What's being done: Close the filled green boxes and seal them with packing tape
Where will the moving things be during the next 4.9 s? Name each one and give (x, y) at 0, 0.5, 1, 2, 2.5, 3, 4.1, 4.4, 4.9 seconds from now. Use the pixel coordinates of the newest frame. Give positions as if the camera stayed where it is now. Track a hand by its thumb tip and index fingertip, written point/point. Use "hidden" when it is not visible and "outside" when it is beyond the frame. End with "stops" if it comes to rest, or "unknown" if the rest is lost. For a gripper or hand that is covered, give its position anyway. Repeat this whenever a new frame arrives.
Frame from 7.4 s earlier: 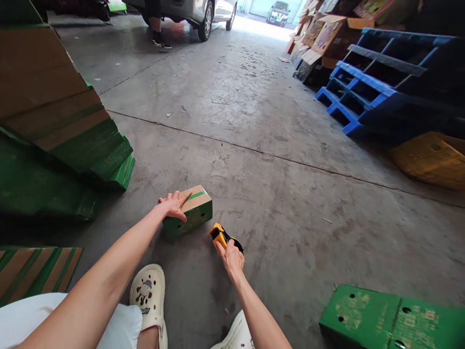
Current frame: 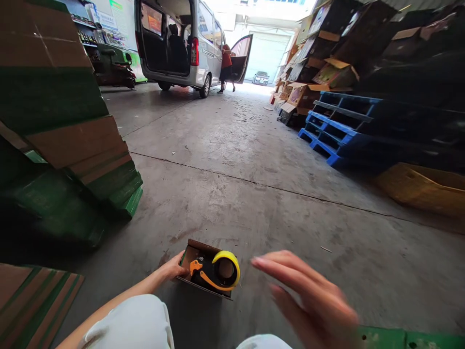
yellow and black tape dispenser: (217, 271) (217, 271) (217, 271) (259, 268) (241, 286) hidden (244, 283) stops
left hand: (193, 275)/(193, 253) (190, 275)/(193, 254) (192, 275)/(195, 254) (188, 273)/(189, 260) (190, 268)/(191, 254) (190, 268)/(192, 252) (191, 276)/(190, 262) (192, 264)/(188, 242) (192, 266)/(183, 240)

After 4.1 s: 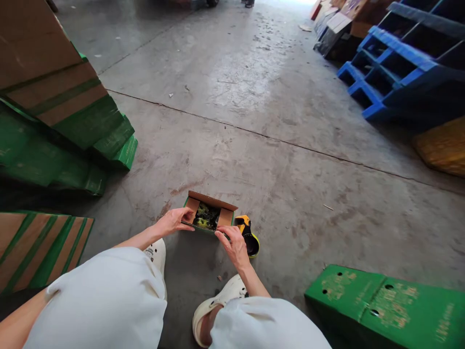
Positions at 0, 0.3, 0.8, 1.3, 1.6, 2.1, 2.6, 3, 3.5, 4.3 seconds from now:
yellow and black tape dispenser: (247, 237) (247, 237) (247, 237) (247, 237) (247, 237) (247, 237) (247, 237) (241, 234) (244, 234) (205, 208)
left hand: (194, 227)/(193, 214) (195, 216)/(191, 196) (195, 217)/(187, 193) (193, 216)/(195, 198) (197, 229)/(202, 209) (195, 229)/(202, 209) (201, 234)/(208, 203) (199, 232)/(207, 205) (199, 232)/(206, 206) (195, 231)/(202, 210)
right hand: (217, 230)/(216, 231) (219, 219)/(222, 213) (223, 212)/(222, 204) (219, 233)/(213, 222) (226, 234)/(224, 221) (209, 241)/(217, 211) (205, 235)/(208, 208) (244, 228)/(246, 227) (238, 236)/(241, 243) (210, 211)/(212, 212)

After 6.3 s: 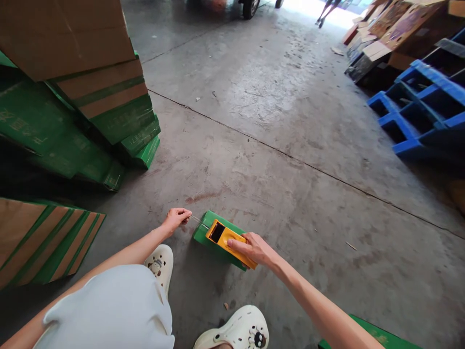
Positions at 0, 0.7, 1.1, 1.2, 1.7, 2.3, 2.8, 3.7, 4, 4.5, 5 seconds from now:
yellow and black tape dispenser: (231, 244) (231, 243) (238, 249) (238, 249) (235, 246) (237, 246) (234, 246) (262, 260) (260, 260) (261, 264) (272, 282)
left hand: (194, 212)/(190, 216) (194, 220)/(194, 213) (200, 212)/(198, 205) (203, 221)/(200, 210) (201, 227)/(200, 218) (204, 231)/(199, 222) (199, 228)/(197, 218) (204, 253)/(218, 220) (203, 251)/(219, 222) (221, 260)/(236, 230) (216, 263)/(233, 234)
right hand: (227, 241)/(241, 250) (226, 240)/(242, 250) (229, 243)/(242, 254) (229, 245)/(243, 255) (227, 242)/(242, 251) (227, 242)/(243, 250) (226, 243)/(240, 251) (251, 261)/(263, 270) (248, 257)/(261, 267) (249, 261)/(260, 271) (263, 282)/(280, 290)

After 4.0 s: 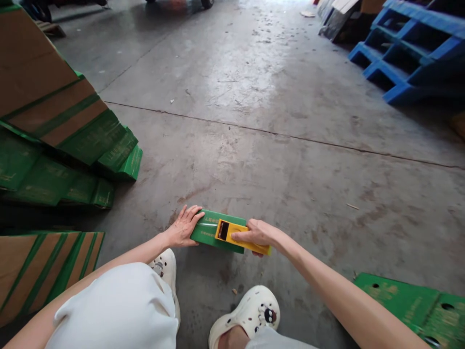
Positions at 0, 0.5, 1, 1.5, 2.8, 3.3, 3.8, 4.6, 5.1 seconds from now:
green printed box with green flaps: (217, 231) (218, 232) (213, 237) (213, 237) (211, 237) (214, 240) (224, 240) stops
yellow and black tape dispenser: (242, 238) (244, 241) (258, 256) (265, 258) (261, 253) (264, 259) (273, 230) (238, 246) (238, 247)
left hand: (197, 244)/(206, 213) (215, 248)/(223, 216) (210, 251)/(221, 220) (214, 257)/(228, 222) (226, 262)/(238, 231) (209, 231)/(201, 207) unknown
right hand: (231, 237)/(247, 244) (233, 240)/(247, 248) (250, 257)/(269, 261) (255, 256)/(272, 266) (250, 257)/(256, 256) (255, 256)/(265, 259) (269, 228)/(275, 240) (239, 247)/(245, 255) (241, 252)/(243, 257)

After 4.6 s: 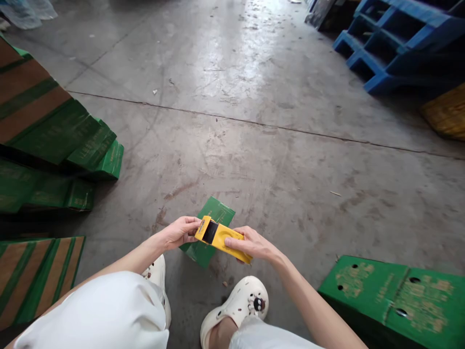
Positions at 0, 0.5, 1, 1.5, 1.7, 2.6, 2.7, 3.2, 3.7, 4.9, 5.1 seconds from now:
green printed box with green flaps: (207, 233) (207, 233) (207, 233) (207, 233) (207, 233) (209, 232) (210, 232) (207, 229) (206, 224) (193, 208) (192, 209)
yellow and black tape dispenser: (223, 239) (223, 241) (225, 241) (225, 242) (247, 256) (244, 252) (244, 252) (258, 264) (235, 251) (225, 279) (224, 279)
left hand: (204, 222)/(202, 225) (204, 226)/(206, 225) (201, 222)/(203, 225) (201, 216)/(198, 218) (194, 209)/(191, 211) (198, 219)/(199, 205) (213, 252)/(217, 223) (207, 257)/(217, 223) (200, 247)/(210, 215) (183, 233)/(184, 200) (182, 234)/(186, 201)
right hand: (223, 241)/(231, 248) (225, 246)/(228, 250) (227, 245)/(229, 250) (227, 244)/(235, 253) (243, 257)/(255, 264) (241, 253)/(252, 261) (240, 252)/(251, 261) (254, 266)/(264, 274) (232, 251)/(240, 261) (223, 279)/(226, 291) (221, 275)/(226, 288)

